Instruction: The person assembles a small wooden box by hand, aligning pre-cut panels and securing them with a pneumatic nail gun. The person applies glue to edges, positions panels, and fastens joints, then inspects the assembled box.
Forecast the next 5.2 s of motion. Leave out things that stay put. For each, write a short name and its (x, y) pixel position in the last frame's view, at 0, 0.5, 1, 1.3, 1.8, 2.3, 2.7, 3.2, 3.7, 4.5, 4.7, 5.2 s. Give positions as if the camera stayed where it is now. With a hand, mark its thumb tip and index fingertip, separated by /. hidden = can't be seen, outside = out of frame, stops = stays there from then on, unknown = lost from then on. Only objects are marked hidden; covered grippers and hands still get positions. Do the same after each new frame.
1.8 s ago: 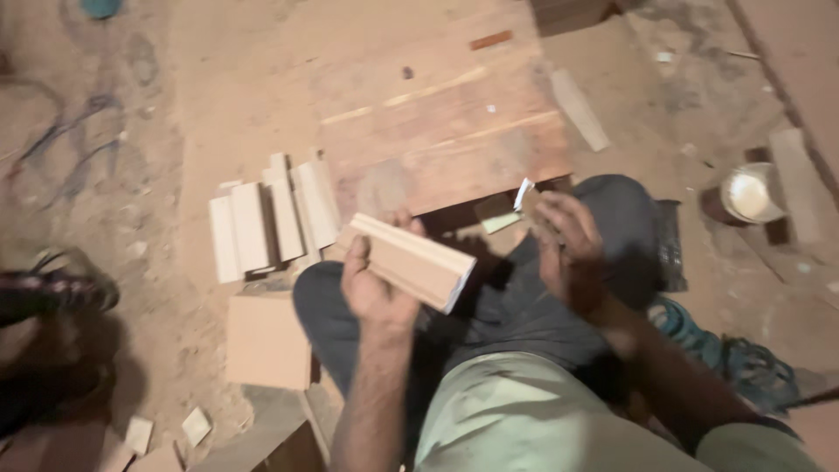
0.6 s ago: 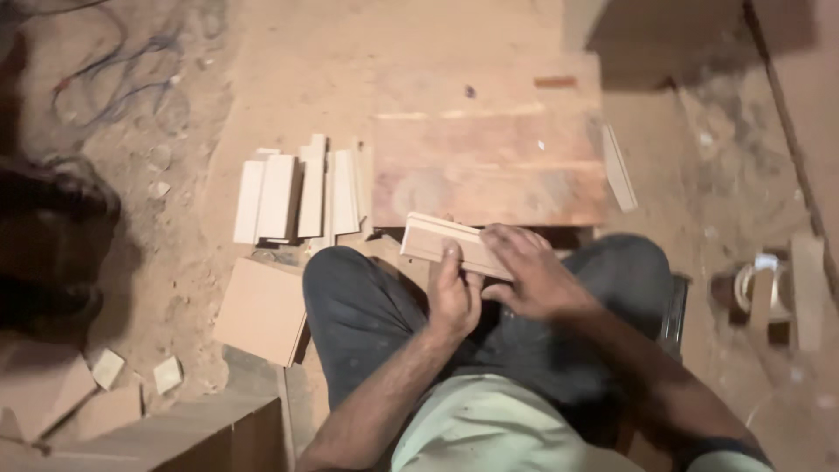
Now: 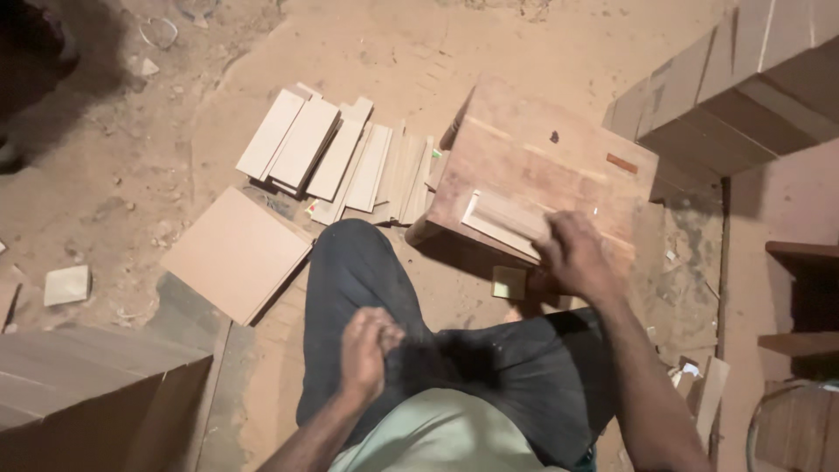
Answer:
short grooved wooden panel: (505, 228) (519, 246) (553, 263) stops
short grooved wooden panel: (514, 212) (558, 196) stops
thin square fibreboard sheet: (237, 254) (237, 254) (233, 252) (246, 238) (422, 220) (594, 268) (636, 235) (603, 232) (599, 234) (592, 233) (597, 234) (557, 220)
left hand: (378, 315)/(386, 319) (278, 283)/(298, 294) (240, 302)/(221, 302) (227, 297)/(227, 299) (299, 252)/(303, 241) (528, 333)/(528, 324) (480, 212)/(486, 205) (515, 221)/(522, 212) (517, 225)/(524, 217) (515, 221)/(514, 217) stops
right hand: (544, 243)/(553, 221) (542, 282)/(544, 249) (521, 294)/(534, 273) (505, 319)/(512, 295) (506, 297)/(508, 269) (597, 302)/(593, 293) (685, 267)/(678, 275) (662, 252)/(669, 249) (655, 255)/(661, 248) (653, 254)/(653, 247) (654, 251)/(646, 253) (691, 283)/(694, 279)

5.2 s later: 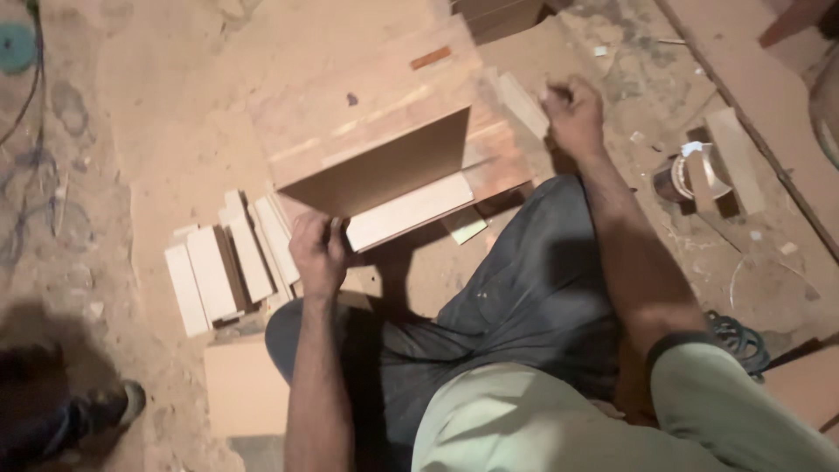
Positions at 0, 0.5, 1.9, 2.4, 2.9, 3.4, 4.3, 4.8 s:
thin square fibreboard sheet: (383, 167) (363, 180) (369, 176) (379, 159) (384, 160) (385, 160) (398, 161) (440, 133)
long grooved wooden panel: (522, 105) (519, 103) (608, 120) (702, 127) (526, 117) (514, 115) (491, 136) (510, 126)
left hand: (338, 218)/(333, 219) (338, 217)/(337, 213) (340, 217)/(336, 217) (337, 215)/(330, 219) (333, 213)/(327, 214) (333, 215)/(326, 213) (332, 220)/(324, 215) (285, 248)/(279, 253)
right hand: (542, 95)/(544, 86) (532, 132)/(541, 117) (591, 129)/(603, 126) (632, 131)/(624, 134) (486, 159)/(487, 173) (470, 169)/(472, 174) (490, 185)/(477, 179) (476, 139)/(487, 131)

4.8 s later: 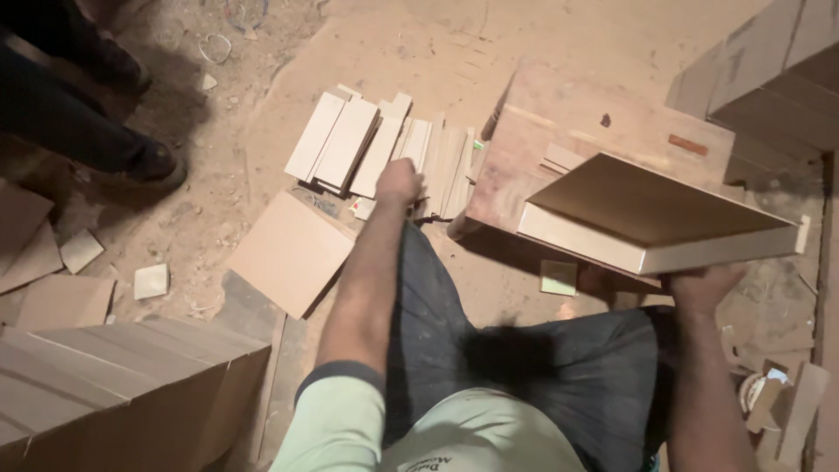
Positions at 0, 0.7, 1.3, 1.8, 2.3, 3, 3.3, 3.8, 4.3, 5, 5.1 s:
short grooved wooden panel: (581, 239) (581, 239) (581, 239) (581, 239) (581, 239) (601, 245) (600, 247) (594, 242) (605, 236) (604, 246) (604, 246)
thin square fibreboard sheet: (649, 203) (665, 196) (679, 221) (688, 219) (710, 229) (745, 241) (746, 240) (735, 241) (743, 235) (698, 250) (698, 250)
long grooved wooden panel: (721, 249) (719, 243) (700, 242) (699, 229) (700, 235) (714, 248) (713, 245) (704, 249) (714, 237) (725, 237) (725, 237)
long grooved wooden panel: (416, 147) (425, 142) (442, 216) (447, 181) (499, 168) (547, 185) (541, 189) (530, 184) (541, 174) (555, 181) (555, 181)
left hand: (420, 177)/(410, 176) (418, 166)/(417, 169) (425, 216)/(445, 214) (469, 228)/(469, 172) (518, 218)/(518, 162) (532, 233)/(548, 182) (523, 236)/(535, 177) (536, 236)/(552, 177) (532, 240)/(543, 171) (503, 326)/(499, 344) (511, 331)/(511, 344)
right hand: (680, 233)/(690, 235) (668, 236)/(689, 231) (688, 244)/(700, 234) (675, 270)/(692, 230) (657, 278)/(685, 234) (661, 284)/(686, 238) (653, 292)/(689, 248) (634, 283)/(660, 246) (641, 284)/(659, 259) (671, 181)/(663, 164) (684, 183)/(677, 168)

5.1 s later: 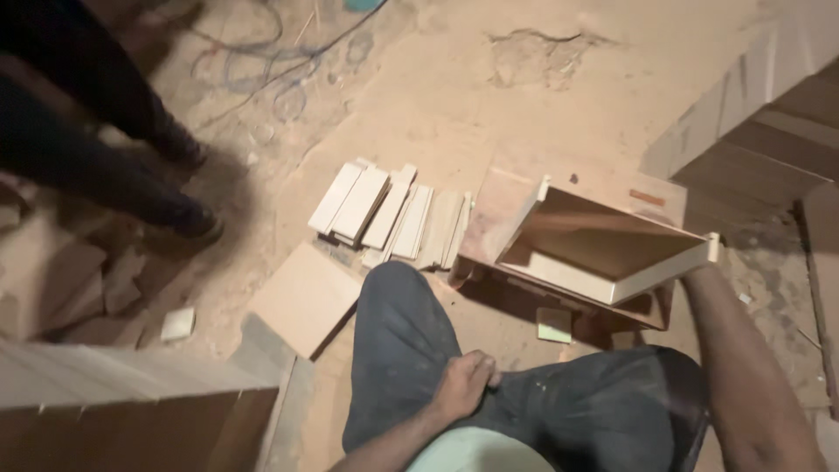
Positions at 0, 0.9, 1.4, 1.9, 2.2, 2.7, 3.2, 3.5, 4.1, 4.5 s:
short grooved wooden panel: hidden (755, 229) (602, 206) (603, 208) (612, 214) (615, 216) (614, 213) (615, 212) (614, 215) (610, 217)
long grooved wooden panel: (663, 269) (663, 269) (660, 272) (658, 275) (652, 279) (646, 279) (647, 276) (647, 275) (642, 279) (639, 282)
long grooved wooden panel: (519, 223) (519, 223) (526, 206) (521, 219) (512, 225) (510, 216) (508, 215) (508, 215) (505, 222) (503, 221)
left hand: (486, 359)/(487, 375) (509, 304)/(502, 283) (566, 221)/(545, 145) (561, 213)/(544, 155) (562, 216)/(558, 166) (558, 212)/(556, 177) (556, 209)/(552, 176) (557, 212)/(553, 175) (551, 210)/(551, 173) (549, 210)/(546, 177)
right hand: (632, 238)/(626, 227) (785, 276)/(767, 245) (660, 246)/(650, 214) (662, 253)/(684, 205) (682, 264)/(707, 238) (683, 262)/(700, 242) (685, 259)/(702, 236) (687, 261)/(702, 237) (684, 262)/(704, 234) (684, 267)/(701, 239)

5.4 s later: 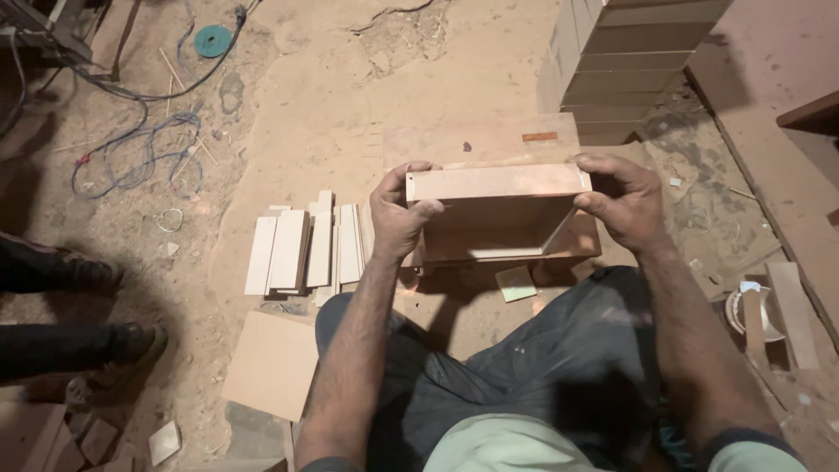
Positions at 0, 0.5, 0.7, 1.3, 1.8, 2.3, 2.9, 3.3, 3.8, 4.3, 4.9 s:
short grooved wooden panel: (488, 250) (478, 239) (480, 246) (546, 243) (556, 234) (567, 225) hidden hidden hidden hidden (567, 206)
short grooved wooden panel: (497, 182) (497, 176) (497, 184) (426, 201) (400, 215) hidden hidden hidden hidden hidden hidden
thin square fibreboard sheet: (492, 219) (486, 209) (486, 217) (490, 219) (471, 224) (400, 202) hidden hidden hidden hidden hidden
long grooved wooden panel: (564, 220) (565, 211) (565, 220) (517, 177) (475, 184) (453, 178) stops
long grooved wooden panel: (416, 218) (410, 213) (413, 222) (453, 254) (469, 245) (465, 248) (490, 246) (488, 247) (496, 248) stops
left hand: (441, 202)/(424, 162) (398, 255)/(408, 219) (405, 261)/(413, 224) (460, 266)/(463, 252) (468, 282)/(471, 305) (544, 212)/(559, 159) (545, 208)/(555, 172) (538, 209)/(549, 174) (540, 211)/(550, 173) (537, 214)/(542, 182) (543, 214)/(544, 144)
right hand: (577, 197)/(580, 162) (545, 247)/(543, 215) (550, 248)/(546, 217) (575, 224)/(562, 161) (526, 229)/(518, 166) (539, 226)/(556, 170) (533, 226)/(549, 177) (528, 224)/(546, 178) (529, 229)/(562, 180) (543, 227)/(557, 192) (570, 264)/(560, 238)

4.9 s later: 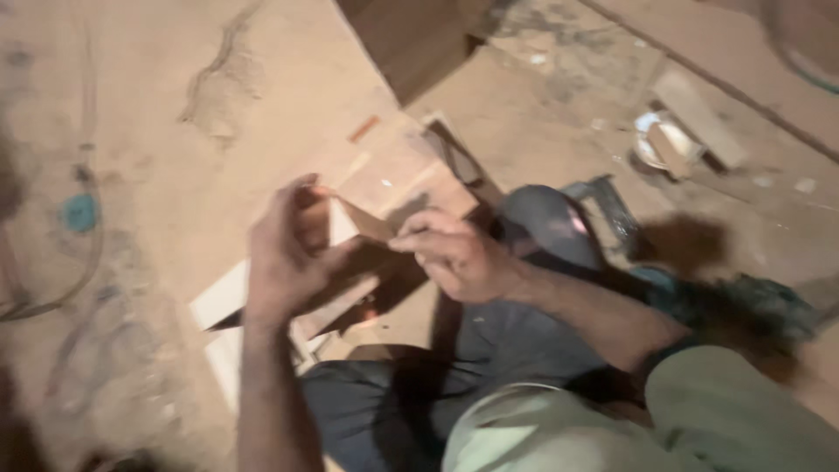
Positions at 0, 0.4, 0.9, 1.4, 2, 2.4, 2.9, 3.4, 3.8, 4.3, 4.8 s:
short grooved wooden panel: hidden hidden hidden (237, 334) (238, 338) (244, 335) (253, 338) (254, 335) (239, 355) (308, 268) (305, 279)
thin square fibreboard sheet: hidden (338, 277) (265, 313) (257, 319) (255, 322) (262, 318) (273, 316) (276, 315) (265, 333) (367, 238) (358, 250)
long grooved wooden panel: (273, 266) (282, 266) (276, 261) (272, 269) (275, 267) (281, 266) (286, 269) (290, 265) (270, 288) (347, 186) (340, 194)
long grooved wooden panel: (338, 305) (338, 307) (322, 322) (319, 324) (320, 325) (324, 324) (331, 326) (350, 310) (362, 299) (376, 287) (363, 299)
pneumatic nail gun: (607, 216) (616, 211) (616, 203) (541, 122) (416, 182) (420, 168) (406, 156) (419, 140) (420, 122) (397, 133) (422, 107)
left hand: (361, 242)/(315, 181) (372, 245)/(325, 171) (371, 243)/(319, 171) (346, 221)/(344, 186) (355, 222)/(353, 194) (348, 215)/(344, 192) (340, 207)/(338, 180) (339, 204)/(333, 175) (283, 229)/(258, 210) (339, 304)/(285, 279) (339, 306)/(286, 287)
right hand: (429, 256)/(400, 245) (595, 247)/(598, 248) (606, 214)/(606, 210) (544, 110)/(538, 107) (406, 171)/(391, 136) (409, 151)/(407, 139) (393, 129)/(398, 117) (393, 120)/(403, 116) (414, 129)/(386, 84) (396, 139)/(385, 110) (398, 113)/(403, 90)

